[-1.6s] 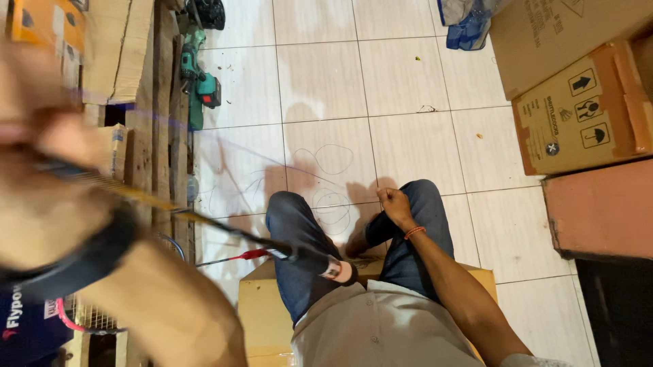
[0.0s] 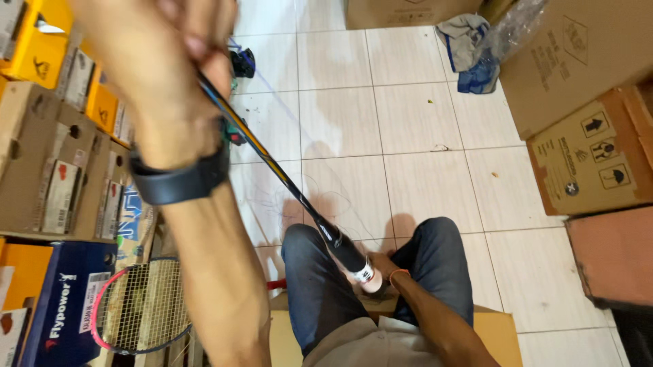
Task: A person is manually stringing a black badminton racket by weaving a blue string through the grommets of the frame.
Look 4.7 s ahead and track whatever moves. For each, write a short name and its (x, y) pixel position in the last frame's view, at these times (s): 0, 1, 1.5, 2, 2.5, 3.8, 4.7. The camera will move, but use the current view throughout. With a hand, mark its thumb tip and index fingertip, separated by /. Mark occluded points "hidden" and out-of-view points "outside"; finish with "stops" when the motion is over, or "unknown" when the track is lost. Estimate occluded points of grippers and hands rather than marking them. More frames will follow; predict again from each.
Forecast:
black badminton racket: (204, 84) (338, 243) (336, 243) (337, 247) (331, 246) (312, 235) (292, 203)
blue racket string: (291, 117) (403, 153) (404, 104) (393, 135) (392, 128) (343, 119) (311, 100)
left hand: outside/(167, 15) (366, 239)/(392, 228) (385, 238)/(384, 225) (385, 242)/(384, 225) (379, 238)/(380, 225) (344, 225)/(349, 213) (327, 191)/(333, 181)
right hand: (360, 268)/(364, 265) (428, 28)/(433, 40) (390, 148)/(398, 164) (438, 47)/(444, 68) (431, 63)/(430, 79) (395, 180)/(397, 162) (379, 214)/(394, 240)

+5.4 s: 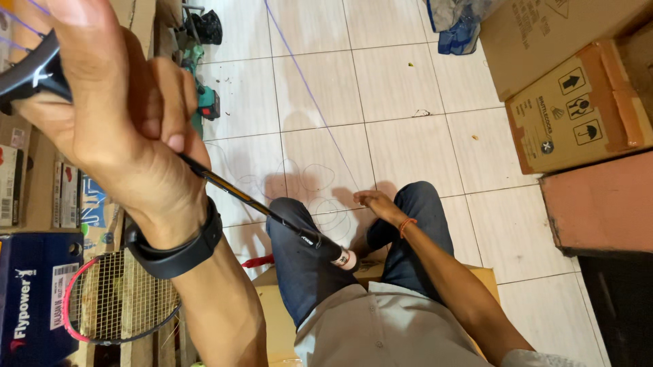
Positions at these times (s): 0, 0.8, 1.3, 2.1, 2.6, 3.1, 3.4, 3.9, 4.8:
black badminton racket: (46, 76) (330, 179) (341, 204) (322, 204) (275, 207) (258, 203) (270, 201) (330, 196) (331, 202)
blue racket string: (316, 107) (309, 77) (313, 93) (289, 112) (217, 130) (215, 145) (214, 125) (297, 94) (298, 102)
left hand: (99, 8)/outside (336, 165)/(366, 213) (339, 181)/(378, 241) (354, 200)/(346, 184) (316, 201)/(324, 188) (285, 193)/(295, 208) (302, 187)/(289, 172) (377, 189)/(375, 193) (363, 199)/(371, 210)
right hand: (362, 198)/(353, 198) (441, 49)/(466, 5) (389, 25)/(362, 10) (350, 218)/(357, 233) (405, 169)/(399, 180) (516, 132)/(525, 143) (435, 141)/(428, 145) (376, 199)/(378, 214) (379, 199)/(381, 216)

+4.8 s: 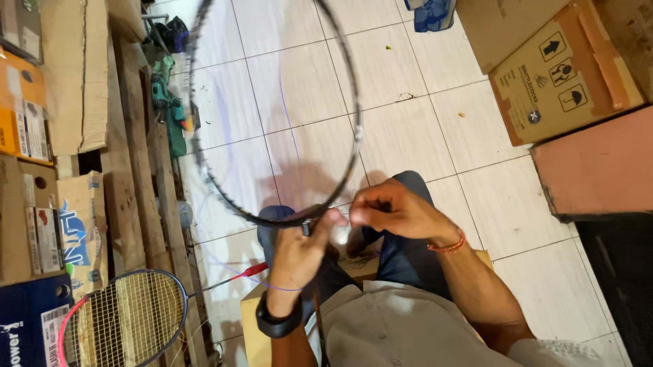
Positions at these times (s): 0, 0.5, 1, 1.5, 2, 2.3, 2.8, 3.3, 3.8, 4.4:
black badminton racket: (304, 219) (192, 248) (307, 213) (232, 230) (241, 233) (267, 227) (243, 233) (304, 223) (387, 142) (399, 127)
blue racket string: (255, 122) (109, 183) (270, 127) (153, 163) (161, 152) (186, 152) (160, 162) (251, 143) (289, 123) (397, 52)
left hand: (335, 214)/(347, 221) (217, 228)/(236, 238) (343, 207)/(339, 221) (261, 217)/(273, 225) (274, 216)/(284, 227) (299, 209)/(305, 222) (276, 221)/(290, 228) (339, 251)/(348, 231) (130, 217)/(161, 225) (215, 126)/(189, 97)
right hand: (352, 212)/(357, 227) (454, 175)/(449, 185) (350, 221)/(345, 223) (461, 123)/(453, 138) (368, 167)/(365, 173) (321, 237)/(322, 251) (413, 163)/(410, 169) (354, 155)/(339, 169) (454, 102)/(437, 121) (479, 80)/(454, 100)

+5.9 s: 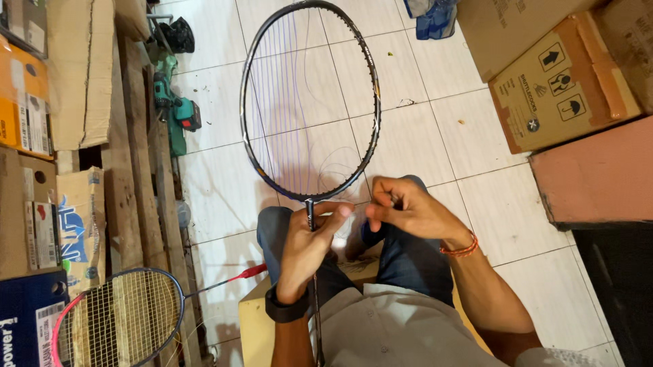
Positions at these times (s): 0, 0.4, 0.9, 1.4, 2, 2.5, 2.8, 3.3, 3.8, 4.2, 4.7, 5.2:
black badminton racket: (309, 199) (262, 202) (314, 204) (318, 200) (326, 209) (333, 213) (243, 215) (215, 226) (211, 228) (276, 213) (318, 210) (300, 212)
blue racket string: (284, 112) (225, 130) (290, 123) (289, 117) (297, 128) (304, 124) (187, 157) (155, 158) (155, 157) (231, 143) (271, 128) (248, 134)
left hand: (348, 205)/(354, 210) (292, 206)/(296, 211) (348, 210)/(353, 226) (351, 200)/(358, 215) (360, 209)/(362, 229) (358, 216)/(365, 220) (267, 210)/(261, 236) (247, 221)/(246, 221) (240, 223)/(244, 227) (301, 221)/(317, 224) (347, 212)/(346, 236) (319, 213)/(321, 190)
right hand: (364, 213)/(388, 209) (422, 181)/(434, 179) (362, 212)/(371, 205) (353, 208)/(357, 191) (359, 206)/(367, 196) (363, 210)/(375, 207) (440, 173)/(457, 170) (479, 156)/(496, 159) (468, 154)/(485, 158) (423, 179)/(426, 183) (352, 211)/(369, 203) (379, 203)/(399, 204)

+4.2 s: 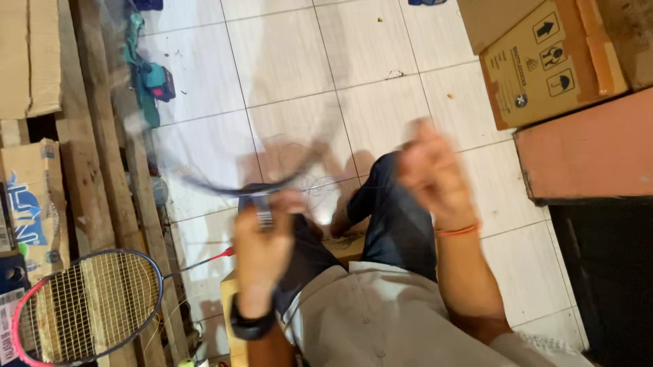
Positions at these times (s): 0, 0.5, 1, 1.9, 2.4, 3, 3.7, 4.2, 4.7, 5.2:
black badminton racket: (258, 192) (304, 189) (285, 192) (210, 207) (250, 199) (305, 192) (229, 200) (298, 193) (298, 194) (258, 199)
blue racket string: (204, 112) (250, 95) (223, 101) (113, 125) (176, 105) (250, 95) (152, 119) (246, 104) (241, 100) (186, 98)
left hand: (286, 201)/(304, 204) (336, 191)/(335, 216) (306, 192)/(308, 167) (238, 201)/(252, 218) (275, 205)/(290, 204) (332, 196)/(319, 164) (260, 200)/(265, 208) (327, 203)/(339, 212) (333, 199)/(336, 214) (277, 199)/(294, 216)
right hand: (418, 156)/(421, 160) (342, 190)/(360, 181) (371, 181)/(393, 182) (517, 128)/(530, 130) (409, 182)/(399, 167) (360, 189)/(353, 207) (480, 145)/(474, 156) (360, 191)/(359, 203) (366, 196)/(358, 206) (499, 154)/(493, 164)

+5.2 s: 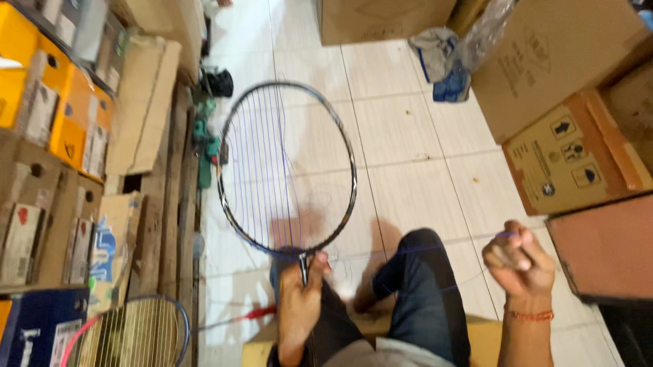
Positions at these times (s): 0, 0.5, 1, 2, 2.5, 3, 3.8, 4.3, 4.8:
black badminton racket: (302, 255) (309, 269) (312, 270) (262, 261) (325, 258) (336, 278) (329, 325) (350, 364) (349, 366)
blue racket string: (260, 168) (269, 181) (274, 186) (224, 207) (286, 180) (307, 190) (333, 228) (346, 258) (347, 257)
left hand: (320, 256)/(331, 274) (324, 270)/(326, 247) (331, 271)/(341, 289) (279, 257)/(290, 276) (342, 259)/(343, 280) (366, 285)/(367, 296) (345, 343)/(341, 333) (364, 365)/(375, 363) outside/(377, 366)
right hand: (522, 234)/(516, 242) (399, 247)/(403, 260) (423, 294)/(411, 305) (519, 298)/(510, 305) (402, 246)/(398, 247) (379, 318)/(373, 325) (408, 134)/(405, 126) (396, 168)/(393, 162) (397, 171)/(394, 165)

